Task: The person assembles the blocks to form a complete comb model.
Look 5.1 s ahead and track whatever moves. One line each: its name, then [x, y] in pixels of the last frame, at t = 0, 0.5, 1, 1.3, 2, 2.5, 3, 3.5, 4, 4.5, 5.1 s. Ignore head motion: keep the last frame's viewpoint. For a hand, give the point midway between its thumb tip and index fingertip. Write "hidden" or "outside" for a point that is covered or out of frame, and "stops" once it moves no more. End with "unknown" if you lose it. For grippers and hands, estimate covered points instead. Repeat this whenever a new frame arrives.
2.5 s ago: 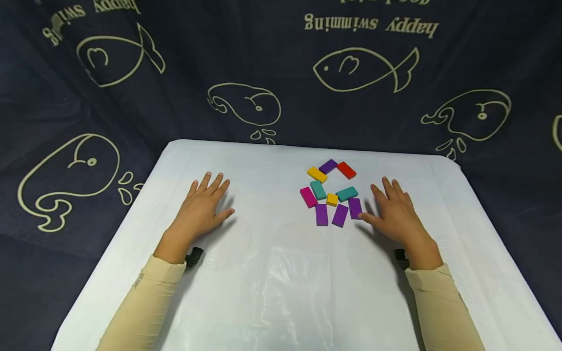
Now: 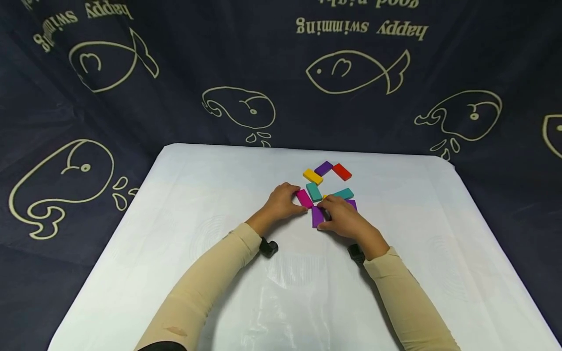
magenta rectangular block: [304, 199] [304, 198] [290, 186] [282, 179] [280, 173] stops
purple rectangular block: [317, 216] [317, 217] [317, 216] [317, 216] [317, 216] [318, 217] [317, 217] [313, 215] [296, 201] [285, 192] [280, 189]
left hand: [305, 200] [303, 199] [290, 186] [281, 179] [278, 171] stops

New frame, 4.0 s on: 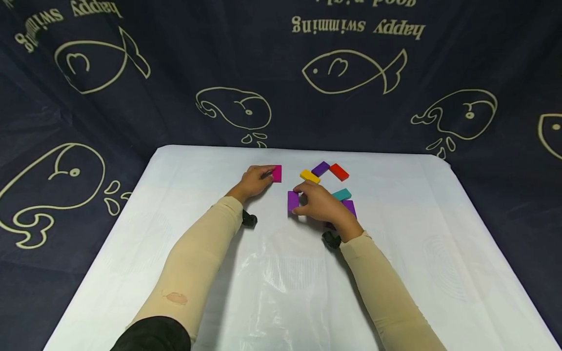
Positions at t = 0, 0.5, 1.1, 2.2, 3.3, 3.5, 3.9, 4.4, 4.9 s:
purple rectangular block: [293, 203] [282, 193] [277, 191] stops
left hand: [274, 171] [273, 171] [274, 171] [273, 172] [270, 174] [270, 179] [272, 185] stops
right hand: [293, 203] [281, 192] [278, 189] [276, 188] [277, 188] [277, 188] [285, 183] [313, 181] [314, 190]

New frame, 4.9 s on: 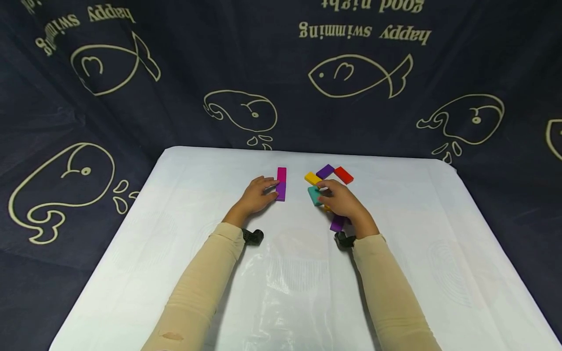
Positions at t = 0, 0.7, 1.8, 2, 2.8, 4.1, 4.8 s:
teal rectangular block: [315, 196] [314, 196] [313, 199] [313, 199] [305, 199] [282, 207] [280, 209]
right hand: [319, 192] [314, 194] [315, 198] [314, 198] [306, 198] [283, 205] [280, 210]

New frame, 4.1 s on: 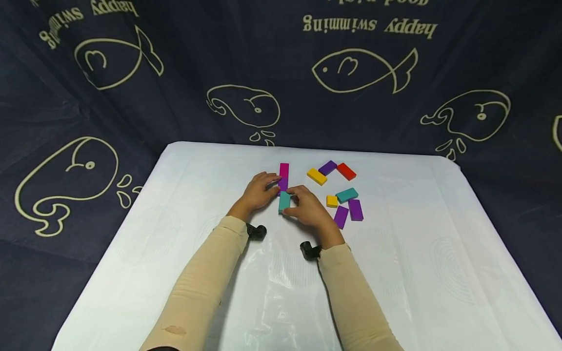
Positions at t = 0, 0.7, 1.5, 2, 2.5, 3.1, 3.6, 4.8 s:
right hand: [285, 201] [282, 205] [282, 205] [282, 204] [282, 204] [284, 204] [285, 204] [335, 199]

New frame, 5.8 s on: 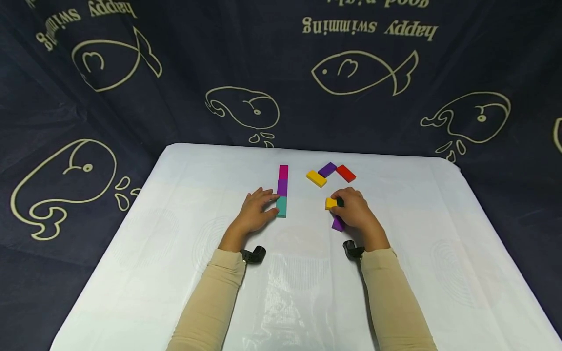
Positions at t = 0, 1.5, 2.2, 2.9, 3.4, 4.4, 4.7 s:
small yellow square block: [331, 203] [297, 214] [283, 222] stops
right hand: [333, 204] [297, 214] [283, 223] [281, 223] [281, 223] [286, 219] [287, 218]

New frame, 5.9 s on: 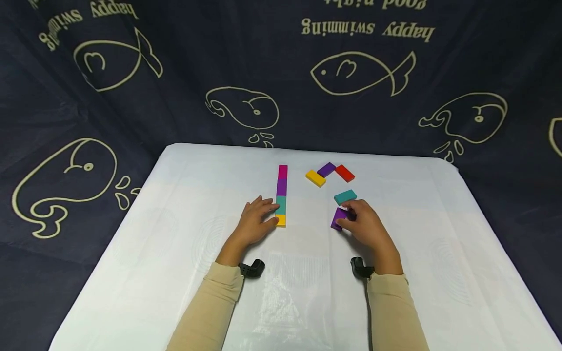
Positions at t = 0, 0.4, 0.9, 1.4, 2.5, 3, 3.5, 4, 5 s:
purple rectangular block: [339, 218] [339, 219] [338, 219] [338, 220] [305, 224] [285, 232] [281, 237] stops
right hand: [342, 214] [342, 217] [340, 219] [340, 221] [304, 225] [285, 234] [281, 239] stops

